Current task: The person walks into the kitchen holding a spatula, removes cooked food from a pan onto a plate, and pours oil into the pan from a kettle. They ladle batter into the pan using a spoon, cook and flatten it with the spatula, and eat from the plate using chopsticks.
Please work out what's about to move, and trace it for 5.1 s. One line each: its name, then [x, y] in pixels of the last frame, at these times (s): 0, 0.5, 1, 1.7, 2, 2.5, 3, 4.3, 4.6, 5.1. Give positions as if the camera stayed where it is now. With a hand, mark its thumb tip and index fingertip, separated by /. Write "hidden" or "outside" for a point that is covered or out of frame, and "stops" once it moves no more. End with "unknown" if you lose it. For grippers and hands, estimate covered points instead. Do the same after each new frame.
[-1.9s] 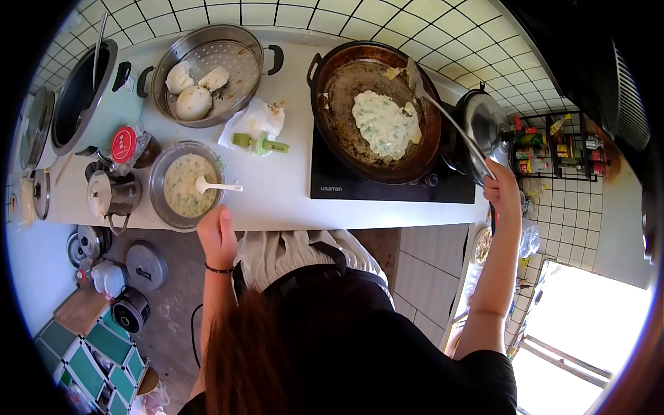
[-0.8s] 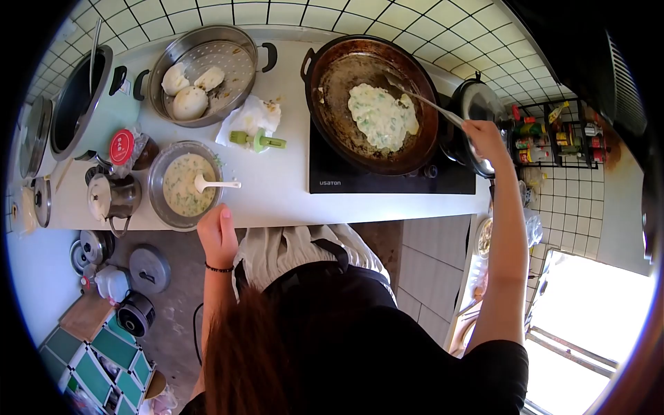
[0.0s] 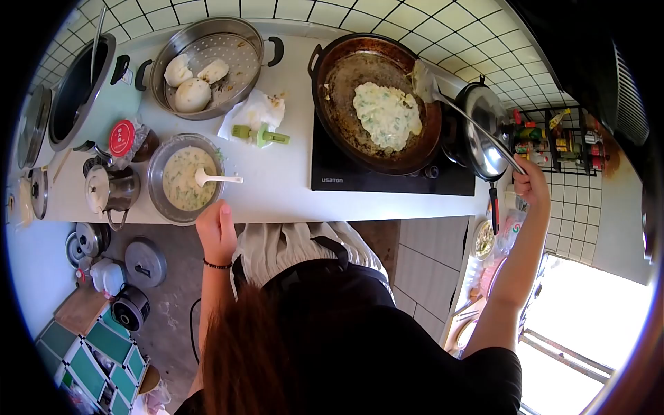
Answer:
metal spatula: [467, 117] [418, 98] [399, 99] [400, 94] [394, 92] [415, 102] [457, 136] [434, 158] [427, 168] [449, 214]
left hand: [225, 203]/[222, 221] [227, 204]/[224, 221] [221, 208]/[221, 224] [219, 204]/[217, 221] [216, 207]/[215, 222] [211, 206]/[209, 223] [228, 190]/[222, 208] [311, 266]/[323, 280] [423, 351]/[460, 369] [462, 326]/[465, 343]
right hand: [518, 154]/[524, 167] [458, 129]/[458, 125] [422, 137]/[427, 131] [404, 126]/[409, 131] [389, 128]/[398, 128] [425, 122]/[426, 136] [480, 183]/[479, 175] [441, 223]/[447, 213] [428, 230]/[434, 220] [425, 278]/[426, 264]

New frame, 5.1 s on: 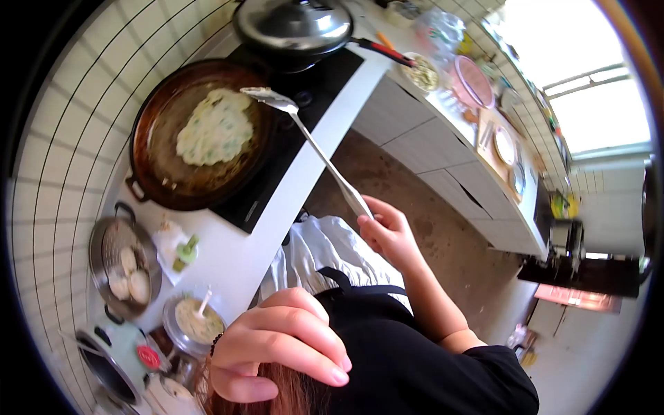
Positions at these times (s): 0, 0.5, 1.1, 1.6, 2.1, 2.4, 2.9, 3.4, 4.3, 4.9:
metal spatula: [312, 143] [438, 160] [493, 184] [438, 128] [420, 120] [418, 120] [416, 126] [416, 127] [409, 127] [399, 132]
pair of dark chopsticks with gold ends: hidden [475, 94] [475, 94] [475, 94] [484, 78] [469, 76] [453, 72] [458, 74] [474, 60] [500, 49]
bite-sized piece of cooked pancake: hidden hidden hidden hidden hidden hidden hidden [436, 74] [460, 61] [492, 58]
left hand: [276, 387]/[336, 375] [476, 306]/[475, 308] [493, 210]/[489, 219] [446, 153]/[445, 159] [434, 141]/[435, 147] [435, 141]/[437, 145] [438, 144]/[440, 150] [438, 145]/[440, 150] [433, 143]/[433, 149] [428, 153]/[427, 158]
right hand: [361, 219]/[355, 200] [453, 227]/[443, 219] [488, 223]/[485, 227] [498, 112]/[495, 103] [484, 78]/[484, 80] [472, 70]/[468, 73] [452, 66]/[448, 69] [465, 69]/[462, 70] [483, 50]/[482, 51] [494, 40]/[497, 44]

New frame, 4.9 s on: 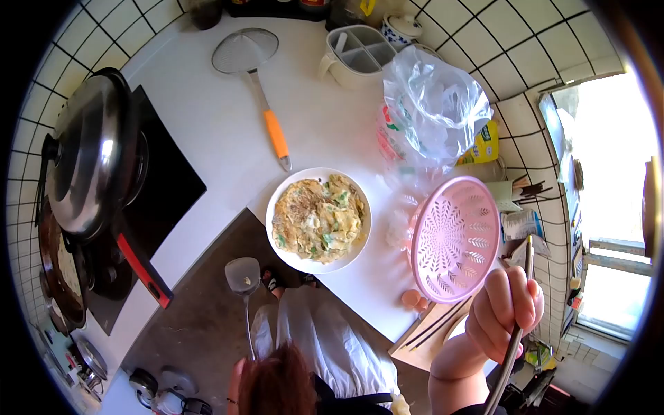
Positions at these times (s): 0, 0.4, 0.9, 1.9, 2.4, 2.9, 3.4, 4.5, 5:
metal spatula: [247, 311] [247, 314] [248, 317] [246, 324] [246, 329] [244, 335] [243, 340] [235, 352] [232, 353]
pair of dark chopsticks with gold ends: [516, 337] [498, 322] [479, 364] [468, 414] [397, 275] [404, 271] [395, 287] [350, 229] [353, 233]
bite-sized piece of cooked pancake: [399, 407] outside [410, 407] outside hidden hidden hidden hidden hidden
left hand: [261, 363]/[260, 367] [259, 362]/[259, 366] [261, 364]/[261, 366] [260, 369]/[260, 372] [260, 373]/[261, 378] [259, 376]/[261, 382] [259, 380]/[260, 386] [255, 391]/[257, 397] [254, 392]/[257, 399]
right hand: [534, 278]/[525, 320] [516, 243]/[513, 277] [526, 305]/[505, 335] [516, 387]/[493, 400] [405, 266]/[390, 272] [398, 261]/[389, 268] [378, 274]/[366, 275] [342, 224]/[335, 225] [351, 224]/[340, 226]

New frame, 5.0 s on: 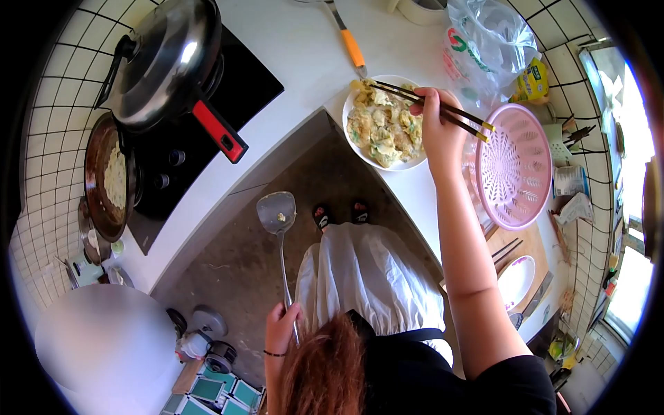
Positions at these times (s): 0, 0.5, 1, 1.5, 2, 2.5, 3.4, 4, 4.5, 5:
metal spatula: [282, 257] [283, 256] [282, 254] [285, 267] [158, 332] [111, 334] [79, 245] [69, 245] [77, 260] [66, 215]
pair of dark chopsticks with gold ends: [431, 106] [411, 127] [526, 187] [507, 196] [498, 215] [498, 215] hidden hidden hidden hidden
left hand: [296, 305]/[297, 314] [297, 304]/[297, 313] [294, 302]/[295, 310] [293, 321]/[294, 325] [209, 378]/[217, 379] [140, 355]/[141, 344] [120, 311]/[130, 317] [106, 306]/[116, 315] stops
right hand: [430, 92]/[420, 96] [408, 114]/[398, 117] [527, 182]/[526, 177] [509, 212]/[504, 198] [250, 357]/[245, 347] [155, 366]/[154, 363] [77, 259]/[71, 245] [65, 265]/[61, 250] [72, 284]/[68, 268] [66, 228]/[62, 217]

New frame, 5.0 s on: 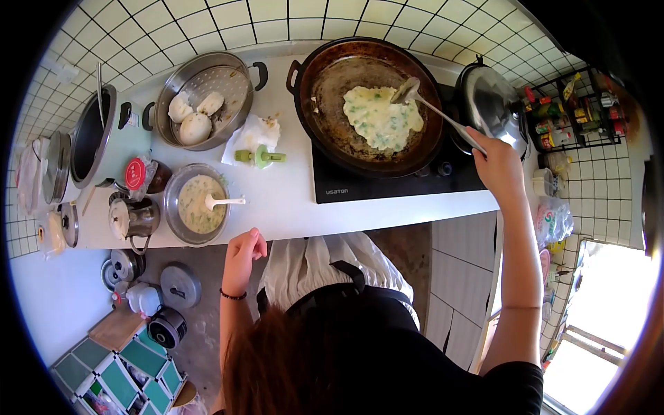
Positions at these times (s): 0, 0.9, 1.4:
metal spatula: [441, 114] [424, 131] [404, 159]
right hand: [479, 151]/[471, 129] [470, 169]/[461, 147] [455, 197]/[445, 171]

